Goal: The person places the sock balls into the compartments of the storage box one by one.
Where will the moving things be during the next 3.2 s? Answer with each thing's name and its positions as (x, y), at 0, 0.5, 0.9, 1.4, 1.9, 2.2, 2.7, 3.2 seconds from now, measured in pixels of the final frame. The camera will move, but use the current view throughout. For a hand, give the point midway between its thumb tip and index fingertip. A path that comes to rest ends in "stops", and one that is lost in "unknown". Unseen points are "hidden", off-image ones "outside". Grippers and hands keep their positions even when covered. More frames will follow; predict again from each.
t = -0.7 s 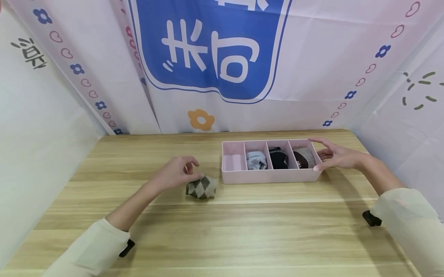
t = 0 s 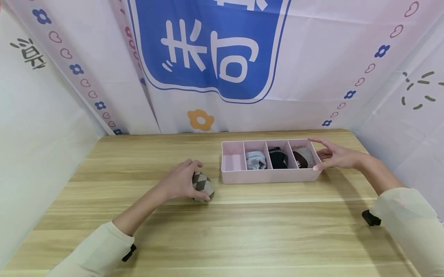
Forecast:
brown and beige argyle sock ball: (201, 186) (199, 183) (199, 180) (203, 168) (211, 156) (219, 150) (232, 149) (234, 155)
left hand: (200, 181) (197, 181) (196, 178) (198, 165) (205, 154) (213, 148) (225, 147) (229, 153)

